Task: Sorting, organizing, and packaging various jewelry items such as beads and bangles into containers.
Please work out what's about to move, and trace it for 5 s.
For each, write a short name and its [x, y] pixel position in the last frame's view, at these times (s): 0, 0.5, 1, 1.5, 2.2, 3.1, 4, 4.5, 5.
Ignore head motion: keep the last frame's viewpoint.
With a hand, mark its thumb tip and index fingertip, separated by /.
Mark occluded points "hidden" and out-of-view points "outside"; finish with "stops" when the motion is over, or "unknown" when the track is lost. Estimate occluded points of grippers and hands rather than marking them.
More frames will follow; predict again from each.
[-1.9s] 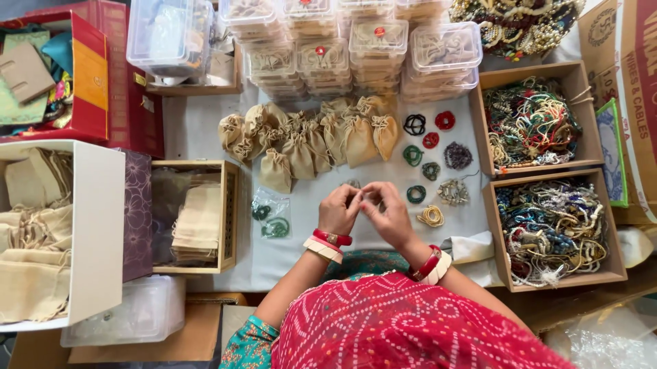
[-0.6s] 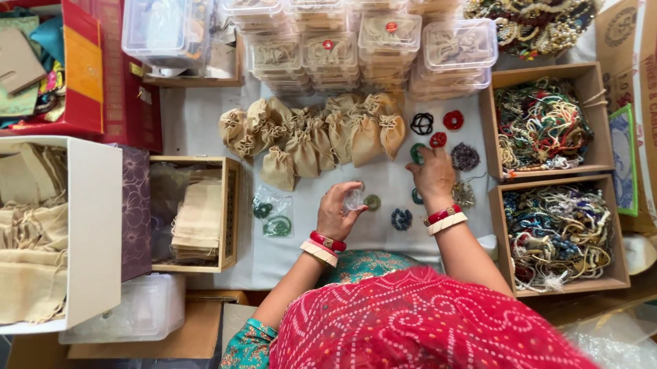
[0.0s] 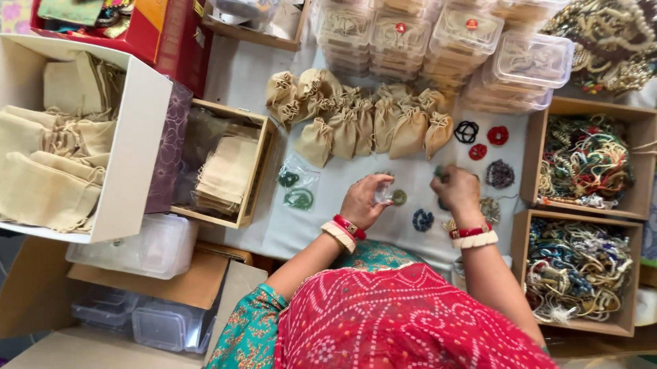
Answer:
green bead bracelet: [440, 173] [386, 185] [379, 197] [385, 188] [396, 191] [400, 193] [400, 191] [396, 197] [365, 192]
small clear zip bag: [383, 192] [377, 188] [379, 193] [385, 189] [395, 191] [399, 190] [401, 189] [396, 195] [367, 190]
left hand: [391, 202]/[389, 179] [386, 196]/[380, 175] [388, 199]/[388, 174] [395, 200]/[385, 164] [397, 203]/[399, 177] [393, 182]/[401, 177] [388, 190]/[385, 186] [384, 195]/[385, 190] [352, 189]/[353, 183]
right hand: [434, 180]/[439, 175] [386, 194]/[390, 190] [381, 205]/[378, 200] [390, 205]/[387, 199] [411, 193]/[405, 186] [412, 191]/[414, 187] [412, 184]/[412, 182] [399, 185]/[399, 179] [379, 194]/[380, 182]

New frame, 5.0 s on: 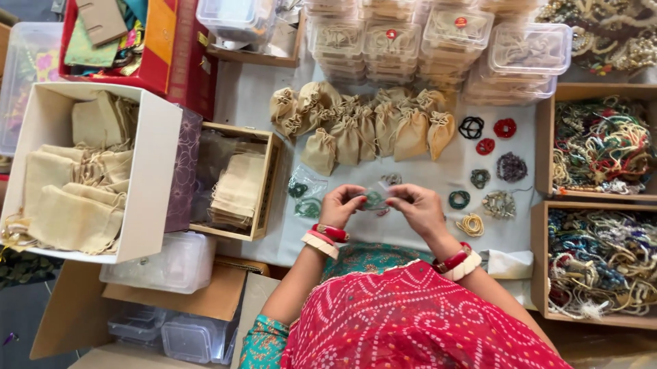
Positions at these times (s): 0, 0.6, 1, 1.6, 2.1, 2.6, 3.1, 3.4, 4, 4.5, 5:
green bead bracelet: [374, 200] [319, 193] stops
small clear zip bag: [376, 198] [320, 190] stops
thin red bead bracelet: [382, 210] [382, 210] [382, 210] [382, 210] [382, 210] [382, 210] [378, 207] [375, 205] [372, 203] [381, 197] [373, 199]
small clear zip bag: hidden hidden hidden [228, 147] [276, 149] [372, 189] [382, 208] [371, 204] [348, 198] [364, 201] [372, 198]
left hand: [363, 198]/[364, 192] [266, 169]/[262, 164] [238, 152]/[217, 142] [251, 150]/[237, 149] [267, 153]/[266, 153] [372, 195]/[368, 188] [391, 222]/[393, 191] [383, 213]/[376, 203] [363, 200]/[353, 191] [371, 203]/[367, 192] [377, 202]/[380, 189]
right hand: [389, 201]/[389, 189] [405, 190]/[411, 171] [413, 198]/[413, 184] [412, 202]/[412, 189] [400, 201]/[398, 190] [400, 202]/[398, 184] [386, 222]/[384, 218] [388, 211]/[386, 204] [378, 208]/[375, 203] [391, 194]/[386, 192] [377, 213]/[369, 209]

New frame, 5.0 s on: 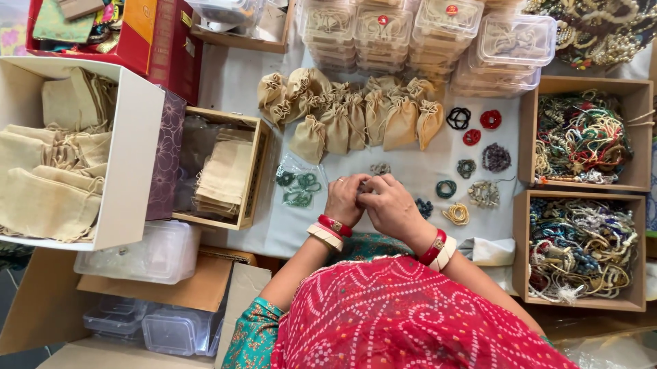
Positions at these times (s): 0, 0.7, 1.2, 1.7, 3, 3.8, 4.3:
thin red bead bracelet: [362, 190] [370, 196] [370, 194] [369, 199] [350, 180] stops
small clear zip bag: [361, 189] [374, 185] [376, 186] [373, 193] [359, 179] stops
small clear zip bag: hidden hidden hidden hidden [206, 127] [249, 141] [357, 181]
left hand: [366, 193]/[368, 179] [368, 195]/[371, 188] [362, 190]/[363, 183] [363, 198]/[363, 190] [221, 134]/[207, 136] [239, 138]/[236, 140] [338, 167]/[339, 168]
right hand: [367, 204]/[359, 200] [387, 186]/[386, 178] [390, 185]/[387, 185] [386, 179]/[384, 184] [417, 179]/[415, 170] [403, 180]/[400, 172] [374, 189]/[367, 182]

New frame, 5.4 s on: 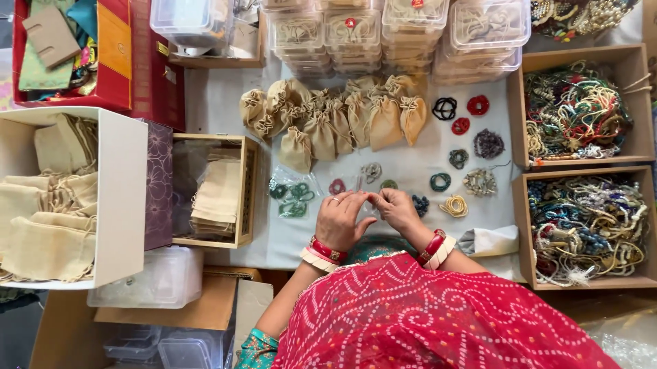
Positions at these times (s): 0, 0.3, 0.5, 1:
small clear zip bag: [365, 199] [366, 205] [353, 204] [356, 201]
left hand: [374, 219]/[367, 195] [368, 213]/[363, 209] [360, 211]/[351, 210] [368, 211]/[349, 172]
right hand: [370, 195]/[377, 208] [372, 191]/[379, 208] [395, 178]/[394, 182] [391, 200]/[393, 198]

